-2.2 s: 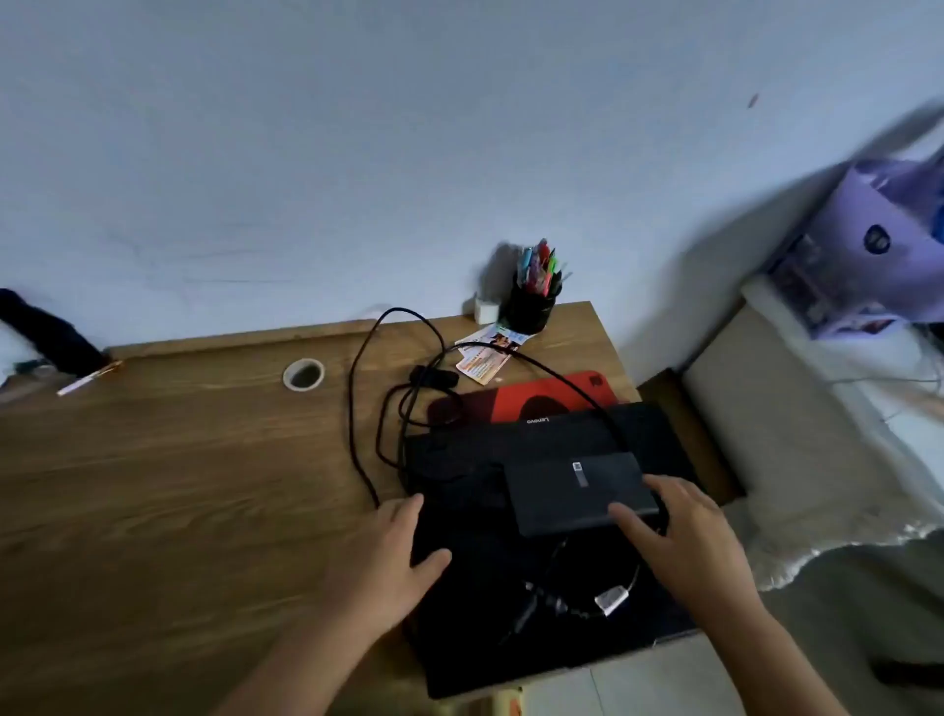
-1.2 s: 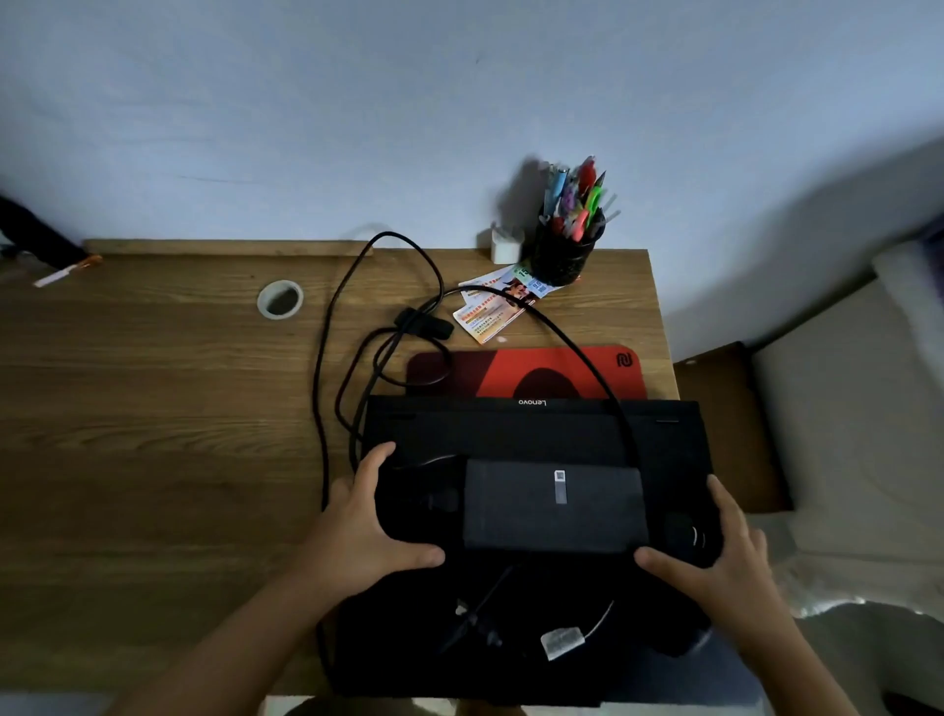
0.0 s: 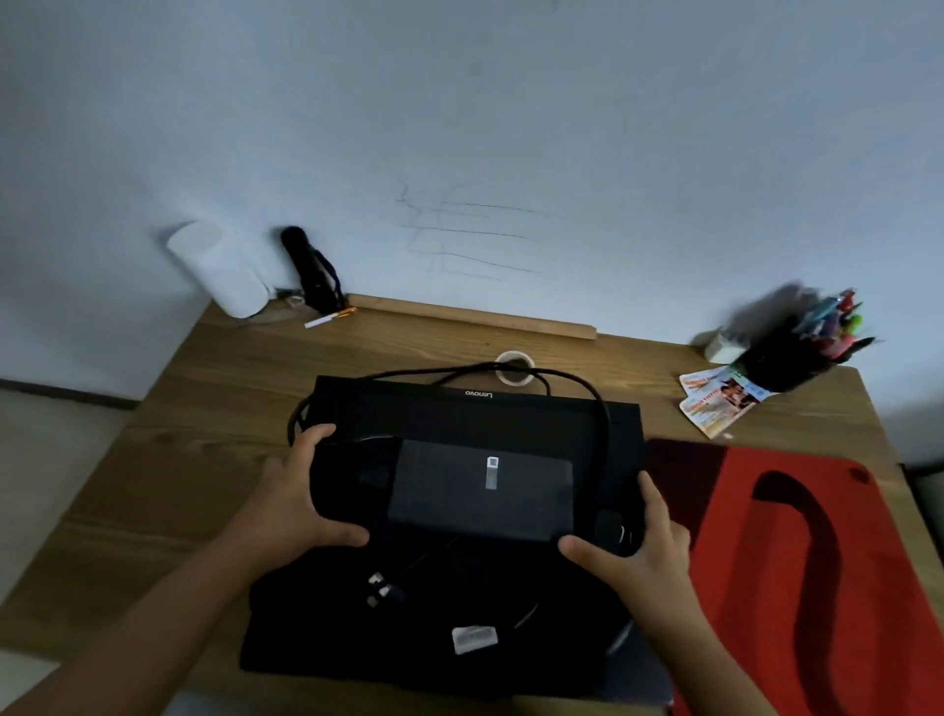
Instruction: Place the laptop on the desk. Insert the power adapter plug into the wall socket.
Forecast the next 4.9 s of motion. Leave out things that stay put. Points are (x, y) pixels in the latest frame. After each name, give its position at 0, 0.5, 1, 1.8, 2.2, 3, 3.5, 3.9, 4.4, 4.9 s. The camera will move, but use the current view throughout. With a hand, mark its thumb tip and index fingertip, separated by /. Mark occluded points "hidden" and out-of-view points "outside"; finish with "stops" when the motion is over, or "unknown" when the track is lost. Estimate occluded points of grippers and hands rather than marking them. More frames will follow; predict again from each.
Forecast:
black Lenovo laptop: (465, 539) (358, 509) (402, 546) (417, 532) stops
black power adapter brick with cable: (481, 492) (380, 471) (431, 508) (437, 522) (437, 522) (437, 522) (437, 518) (448, 522) (429, 480) (427, 388)
black power cord with wall plug: (388, 588) (287, 559) (334, 587) (340, 603) (340, 603) (340, 603) (340, 603) (349, 605) (412, 537) (509, 359)
black computer mouse: (609, 568) (474, 530) (525, 588) (545, 614) stops
left hand: (378, 549)/(343, 422) (279, 521)/(263, 412) (331, 545)/(323, 440) (313, 428)/(300, 398) (407, 411)/(414, 384) (367, 363)/(373, 359) (402, 567)/(434, 461) (416, 572)/(448, 459) (402, 520)/(420, 436) (399, 423)/(412, 358)
right hand: (556, 549)/(633, 467) (444, 518)/(535, 447) (487, 565)/(582, 504) (521, 499)/(592, 474) (426, 447)/(463, 411) (411, 436)/(440, 428) (452, 506)/(456, 459) (437, 651)/(445, 619) (493, 530)/(489, 533) (545, 379)/(544, 399)

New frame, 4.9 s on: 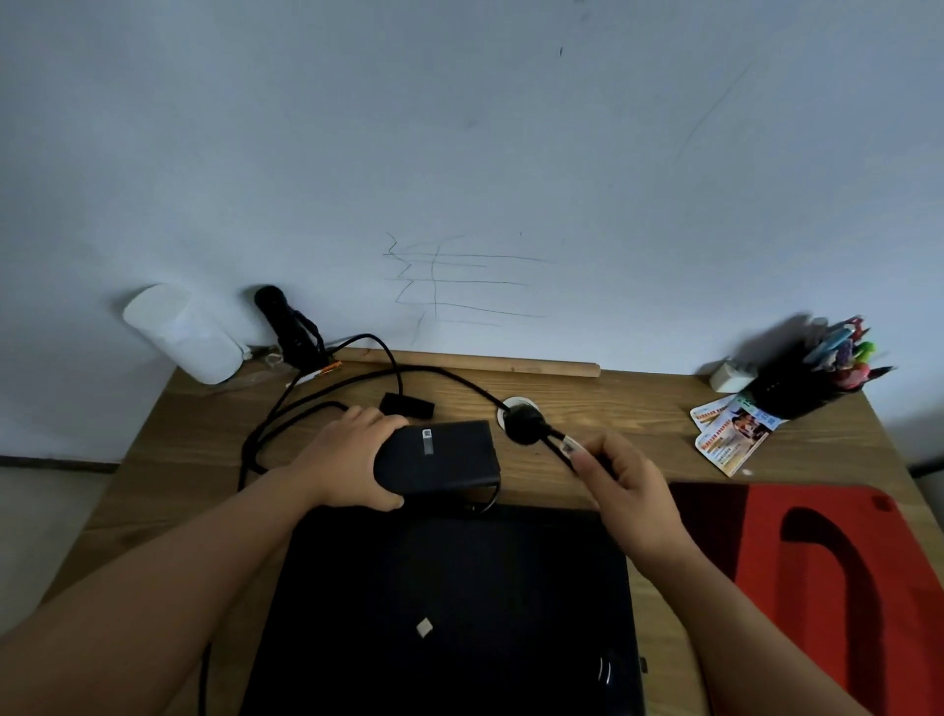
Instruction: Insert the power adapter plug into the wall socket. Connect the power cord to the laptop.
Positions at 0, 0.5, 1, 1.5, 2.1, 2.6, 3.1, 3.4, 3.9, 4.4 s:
black power adapter brick with cable: (434, 458) (417, 434) (407, 432) stops
black power cord with wall plug: (524, 424) (566, 373) (527, 347) (634, 63) outside outside outside outside outside hidden
left hand: (405, 500)/(412, 421) (397, 472)/(396, 400) (528, 357)/(529, 312) (504, 230)/(485, 167) (401, 211)/(388, 161) (386, 200)/(375, 153) (387, 218)/(379, 179) (387, 218)/(383, 191) (341, 357)/(339, 334) (279, 551)/(281, 537)
right hand: (570, 450)/(570, 472) (587, 387)/(576, 404) (572, 390)/(545, 399) (649, 107)/(662, 84) outside outside outside outside (474, 213)/(615, 109) (373, 515)/(391, 452)

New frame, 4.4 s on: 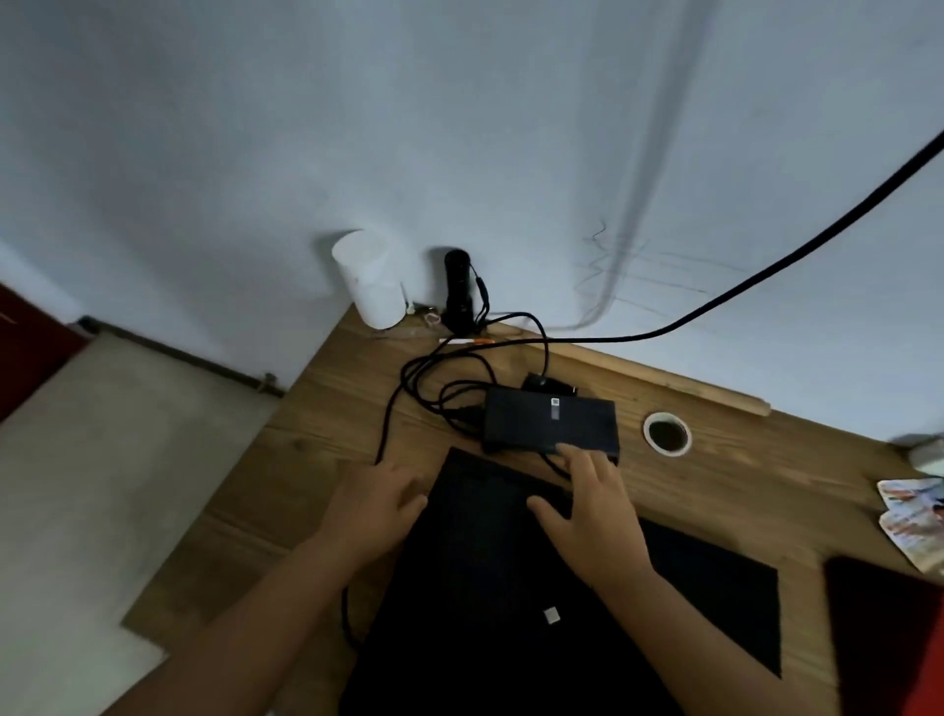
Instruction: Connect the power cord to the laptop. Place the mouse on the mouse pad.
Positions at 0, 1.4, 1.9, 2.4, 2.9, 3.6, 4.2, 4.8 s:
left hand: (426, 495)/(426, 484) (457, 555)/(454, 542) (386, 479)/(399, 473) (395, 478)/(408, 473) (401, 480)/(411, 475) (411, 482)/(421, 453) (584, 621)/(603, 596) outside/(784, 712)
right hand: (528, 490)/(553, 435) (503, 519)/(512, 472) (461, 501)/(474, 443) (456, 499)/(466, 438) (455, 501)/(464, 437) (485, 503)/(498, 438) outside/(770, 681) outside

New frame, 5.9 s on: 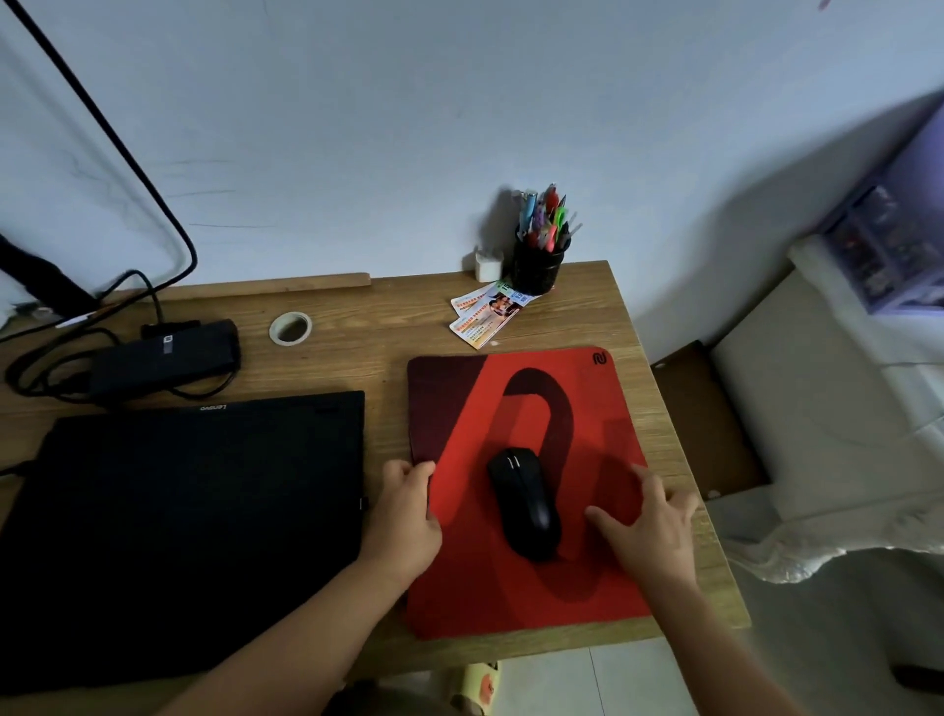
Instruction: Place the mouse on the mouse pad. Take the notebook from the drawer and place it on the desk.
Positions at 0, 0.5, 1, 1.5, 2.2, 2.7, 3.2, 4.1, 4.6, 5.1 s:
red mouse pad: (528, 484) (501, 483) stops
wooden drawer with white handle: hidden (521, 638) (521, 638) (521, 638) (535, 697) outside outside stops
black Diary notebook: hidden hidden hidden hidden (537, 696) (537, 696) (537, 696) (523, 663) (537, 679) outside
white pen: hidden hidden hidden hidden (499, 658) (499, 658) (494, 625) (493, 653) (484, 684) outside
left hand: (428, 509)/(433, 457) (410, 547)/(407, 505) outside outside/(472, 708) (507, 699)/(494, 660) outside (497, 639)/(501, 616) (488, 661)/(502, 640) (477, 701)/(494, 662) outside
right hand: (586, 512)/(631, 464) (567, 551)/(616, 495) outside (543, 683)/(554, 645) (550, 669)/(564, 661) outside/(573, 699) outside/(573, 687) (549, 650)/(566, 639) (569, 675)/(567, 652) outside

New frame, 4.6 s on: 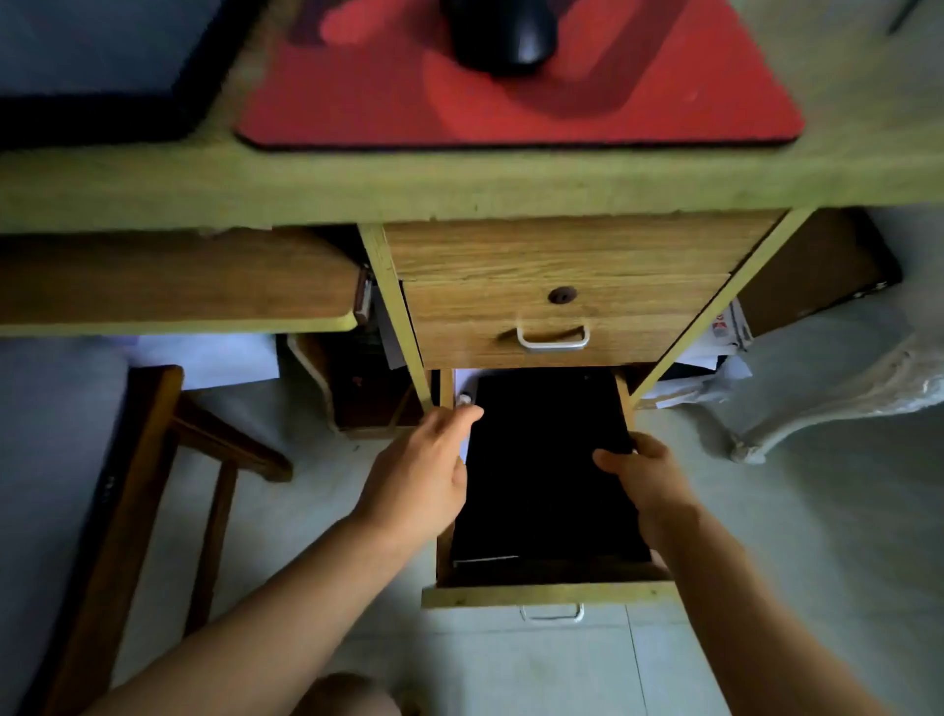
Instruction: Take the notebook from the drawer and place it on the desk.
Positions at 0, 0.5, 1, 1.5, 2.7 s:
black Diary notebook: (546, 465) (939, 695) hidden outside outside
white pen: (462, 403) (606, 363) hidden outside outside
left hand: (451, 451)/(482, 402) (554, 518)/(593, 397) unknown
right hand: (595, 458)/(592, 437) outside unknown

